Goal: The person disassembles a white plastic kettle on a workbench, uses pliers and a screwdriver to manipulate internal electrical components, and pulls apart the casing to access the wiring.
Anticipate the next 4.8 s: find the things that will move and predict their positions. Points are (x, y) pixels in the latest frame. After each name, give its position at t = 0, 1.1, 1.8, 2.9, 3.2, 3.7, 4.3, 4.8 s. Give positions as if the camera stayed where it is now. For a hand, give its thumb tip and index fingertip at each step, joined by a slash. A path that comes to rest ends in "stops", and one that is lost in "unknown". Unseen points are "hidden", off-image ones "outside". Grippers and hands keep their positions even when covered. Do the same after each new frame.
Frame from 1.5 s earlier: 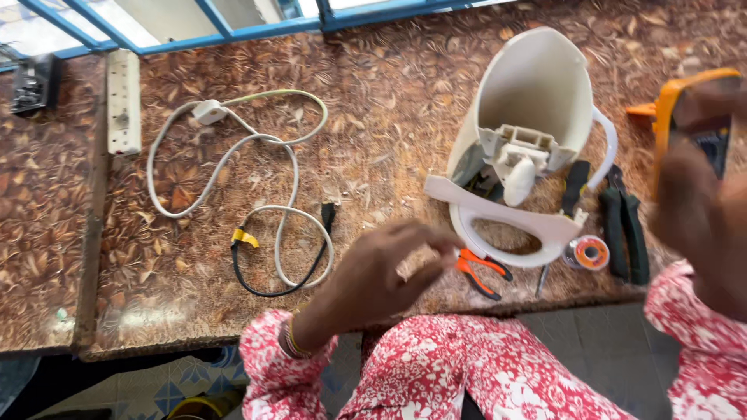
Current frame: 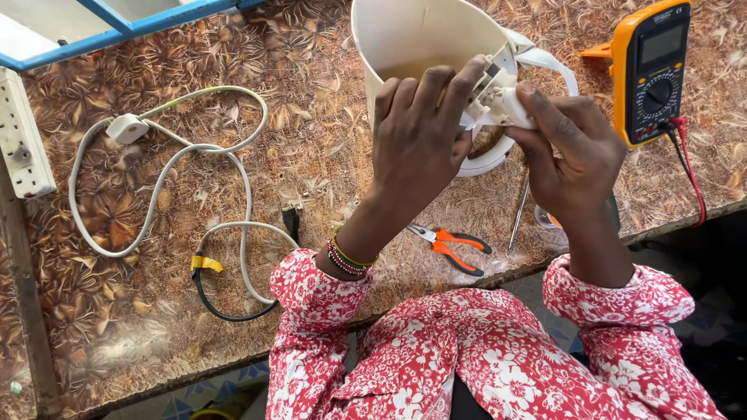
white plastic kettle body: (438, 64) (421, 89) (423, 107) (406, 131) (406, 138) (408, 133) (414, 128) (408, 123)
white plastic kettle handle: (484, 157) (467, 151) (449, 160) (448, 194) stops
left hand: (456, 130)/(476, 64) (450, 127)/(433, 58) (426, 138)/(426, 77) (414, 90)/(372, 70) (411, 81)/(371, 69) (419, 85)/(381, 58) (424, 82)/(387, 52) (415, 76)/(375, 51)
right hand: (510, 125)/(527, 92) (417, 188)/(433, 148) (420, 169)/(422, 143) (441, 166)/(443, 154) (424, 162)/(448, 153) (446, 173)/(441, 163) (432, 163)/(452, 153) (449, 161)/(449, 155)

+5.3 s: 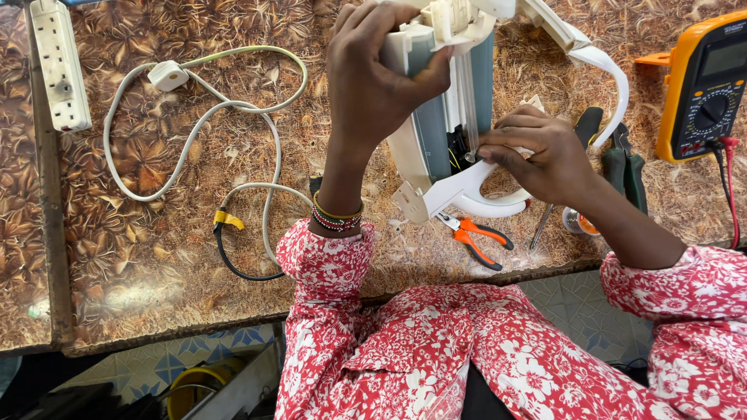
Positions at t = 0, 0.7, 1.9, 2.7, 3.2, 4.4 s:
white plastic kettle body: (444, 105) (440, 107) (453, 86) (440, 92) (438, 95) (437, 100)
left hand: (445, 51)/(417, 26) (444, 47)/(414, 25) (453, 38)/(423, 19) (442, 28)/(407, 24) (449, 33)/(405, 27) (442, 38)/(402, 26)
right hand: (480, 153)/(476, 145) (480, 155)/(478, 143) (492, 130)/(489, 119) (498, 124)/(478, 130) (493, 121)/(497, 104) (490, 137)/(485, 121)

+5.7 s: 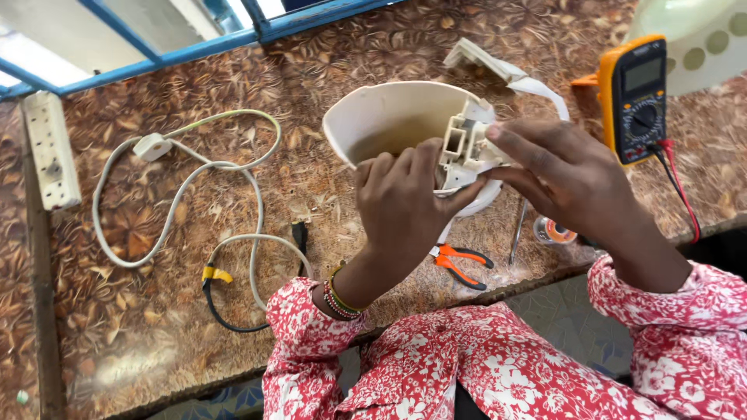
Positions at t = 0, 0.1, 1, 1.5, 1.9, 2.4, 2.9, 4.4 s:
white plastic kettle body: (420, 131) (420, 132) (422, 134) (393, 131) (376, 132) (368, 130) (370, 135) (362, 129)
white plastic kettle handle: (473, 204) (473, 204) (473, 204) (473, 204) (409, 195) (372, 213) stops
left hand: (489, 175)/(437, 151) (491, 176)/(437, 152) (490, 172)/(443, 147) (429, 155)/(395, 109) (384, 99)/(341, 67) (352, 96)/(331, 57) (383, 99)/(318, 52) (378, 97)/(348, 55)
right hand: (493, 174)/(499, 127) (495, 176)/(502, 142) (497, 175)/(534, 158) (452, 149)/(469, 104) (418, 207)/(432, 151) (406, 182)/(411, 149) (393, 184)/(410, 146) (399, 128)/(425, 53)

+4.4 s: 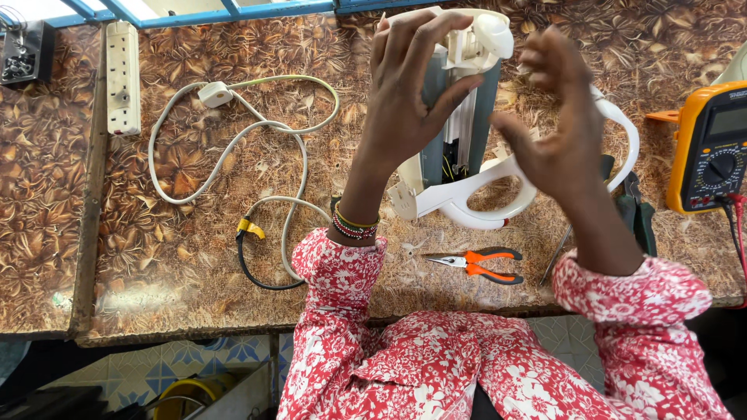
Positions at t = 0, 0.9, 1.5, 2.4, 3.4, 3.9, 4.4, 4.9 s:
right hand: (488, 114)/(538, 42) (491, 67)/(517, 36) (492, 68)/(519, 40) (499, 72)/(515, 32) (495, 62)/(520, 34) (500, 61)/(520, 31) (499, 67)/(527, 37) (498, 58)/(522, 24)

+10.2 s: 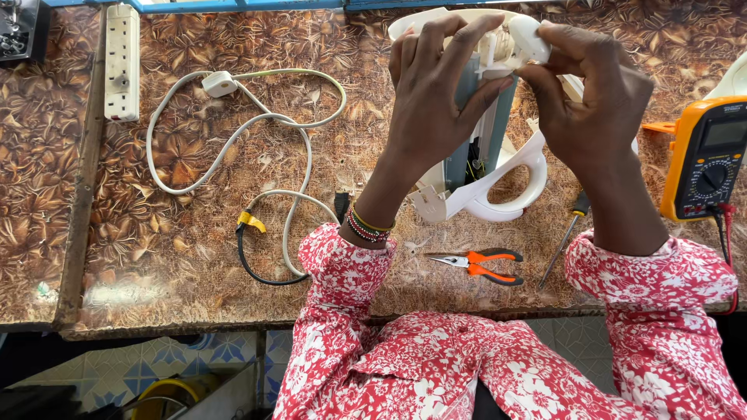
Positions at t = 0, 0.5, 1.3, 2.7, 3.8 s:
white plastic kettle body: (474, 103) (474, 104) (479, 103) (448, 102) (448, 105)
white plastic kettle handle: (496, 180) (496, 180) (496, 180) (540, 112) (528, 100)
left hand: (511, 79)/(495, 20) (512, 81)/(497, 23) (519, 94)/(504, 29) (464, 59)/(433, 23) (490, 73)/(462, 39)
right hand: (521, 61)/(547, 34) (521, 67)/(551, 40) (542, 102)/(541, 89) (571, 151)/(573, 127) (560, 101)/(561, 100)

